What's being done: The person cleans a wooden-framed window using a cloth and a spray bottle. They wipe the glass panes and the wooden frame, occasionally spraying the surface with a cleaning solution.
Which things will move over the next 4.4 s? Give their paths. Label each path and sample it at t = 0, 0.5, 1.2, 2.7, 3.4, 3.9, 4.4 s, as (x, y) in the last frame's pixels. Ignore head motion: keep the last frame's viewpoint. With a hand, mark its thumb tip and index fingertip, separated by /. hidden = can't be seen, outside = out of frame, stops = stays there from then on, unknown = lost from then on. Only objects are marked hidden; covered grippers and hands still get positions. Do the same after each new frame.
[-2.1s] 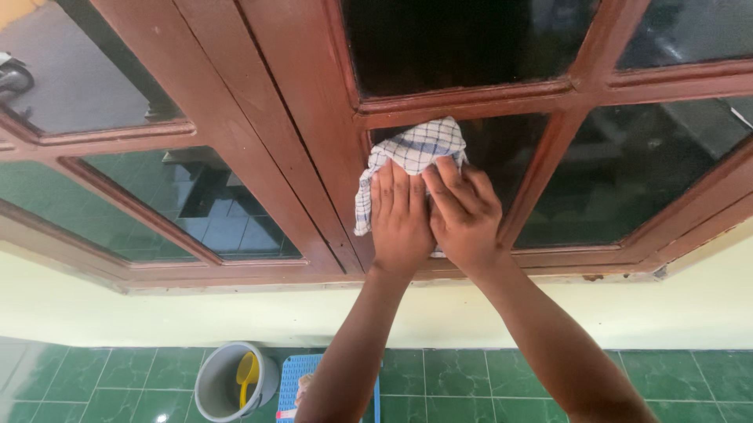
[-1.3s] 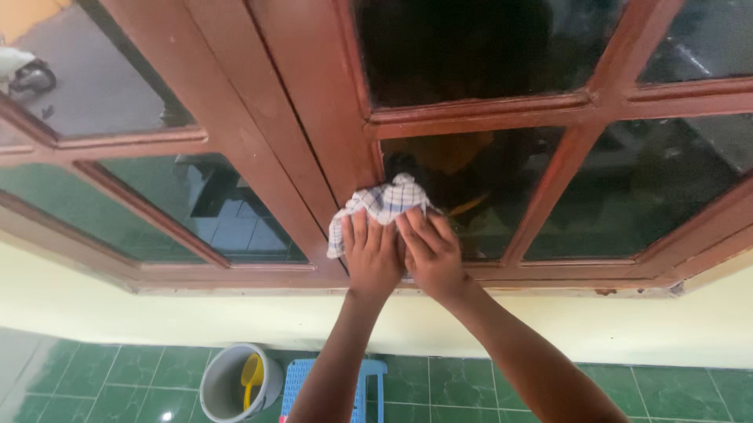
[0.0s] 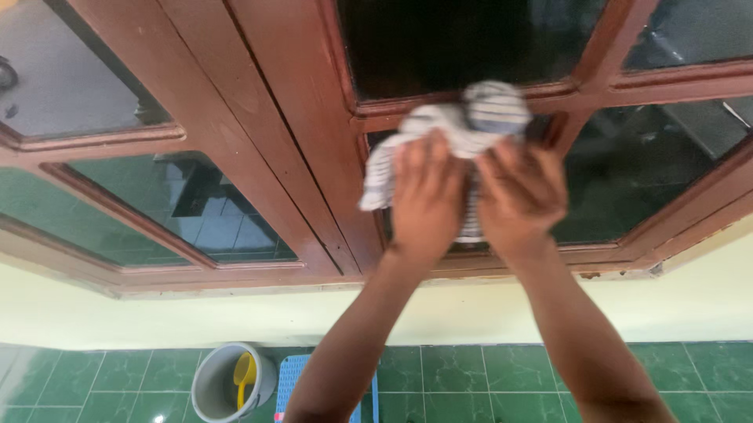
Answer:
white checkered cloth: (453, 139) (460, 236) (466, 229) (483, 160) (462, 262) (423, 202) (444, 242)
left hand: (457, 176)/(458, 148) (454, 260)/(464, 237) (459, 254)/(470, 230) (471, 202)/(482, 173) (465, 281)/(470, 257) (439, 221)/(432, 205) (444, 258)/(450, 237)
right hand: (478, 162)/(476, 151) (486, 258)/(481, 245) (486, 250)/(483, 240) (505, 197)/(503, 185) (483, 275)/(480, 272) (459, 229)/(454, 211) (472, 248)/(469, 240)

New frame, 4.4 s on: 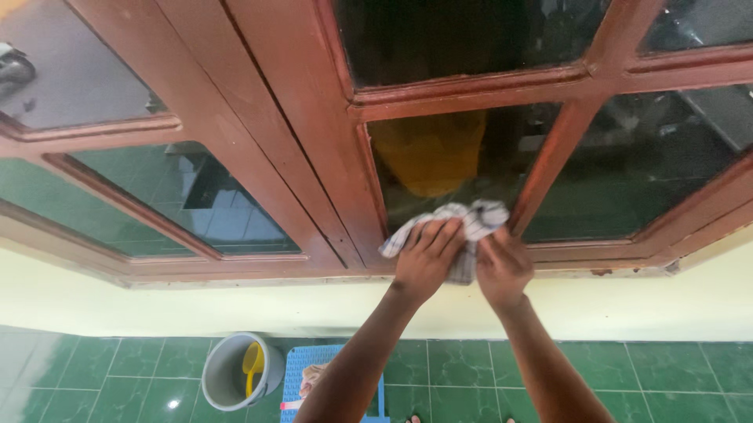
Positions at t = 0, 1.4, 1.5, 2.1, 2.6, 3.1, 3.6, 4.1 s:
white checkered cloth: (456, 228) (493, 145) (472, 136) (429, 247) (605, 110) (592, 131) (732, 108) (695, 102)
left hand: (456, 245)/(462, 223) (476, 193)/(479, 159) (454, 177)/(450, 141) (443, 277)/(438, 255) (586, 173)/(606, 130) (592, 184)/(586, 150) (697, 158)/(722, 111) (662, 157)/(674, 114)
right hand: (485, 234)/(483, 226) (472, 207)/(499, 172) (448, 196)/(472, 152) (449, 268)/(451, 255) (617, 163)/(624, 148) (615, 161)/(622, 143) (731, 145)/(746, 125) (703, 145)/(716, 122)

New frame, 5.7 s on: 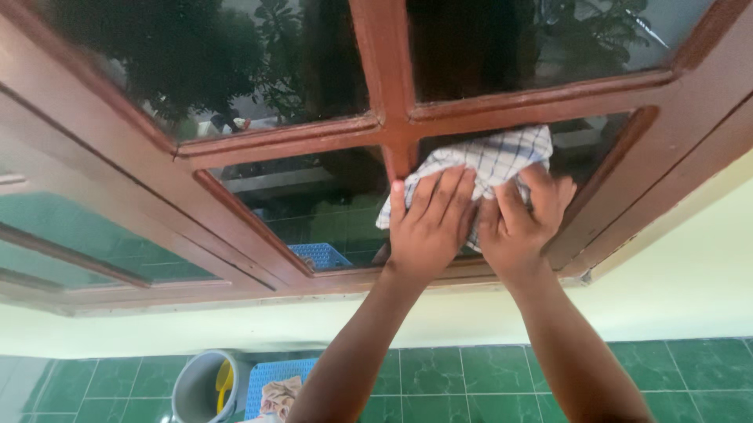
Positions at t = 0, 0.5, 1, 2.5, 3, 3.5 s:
white checkered cloth: (476, 167) (474, 258) (501, 216) (542, 210) (469, 211) (472, 291)
left hand: (467, 209)/(464, 182) (480, 278)/(474, 260) (497, 245)/(498, 220) (523, 257)/(529, 221) (461, 260)/(455, 227) (475, 322)/(472, 299)
right hand: (496, 200)/(498, 191) (493, 267)/(492, 264) (512, 238)/(518, 235) (553, 240)/(556, 225) (475, 246)/(476, 230) (486, 308)/(490, 300)

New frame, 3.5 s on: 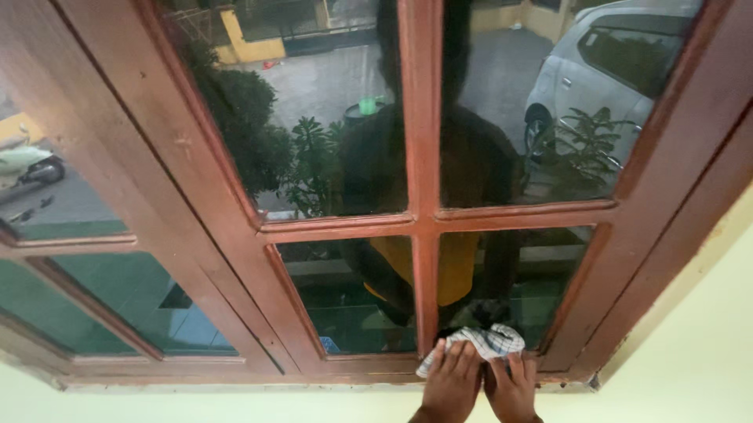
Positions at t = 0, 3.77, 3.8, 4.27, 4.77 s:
white checkered cloth: (476, 344) (506, 111) (504, 130) (503, 208) (581, 133)
left hand: (480, 372)/(477, 349) (450, 36)/outside (447, 62)/(469, 18) (444, 212)/(462, 187) (542, 28)/outside
right hand: (489, 364)/(492, 356) (538, 8)/outside (529, 44)/(516, 22) (516, 203)/(499, 186) (635, 18)/(626, 13)

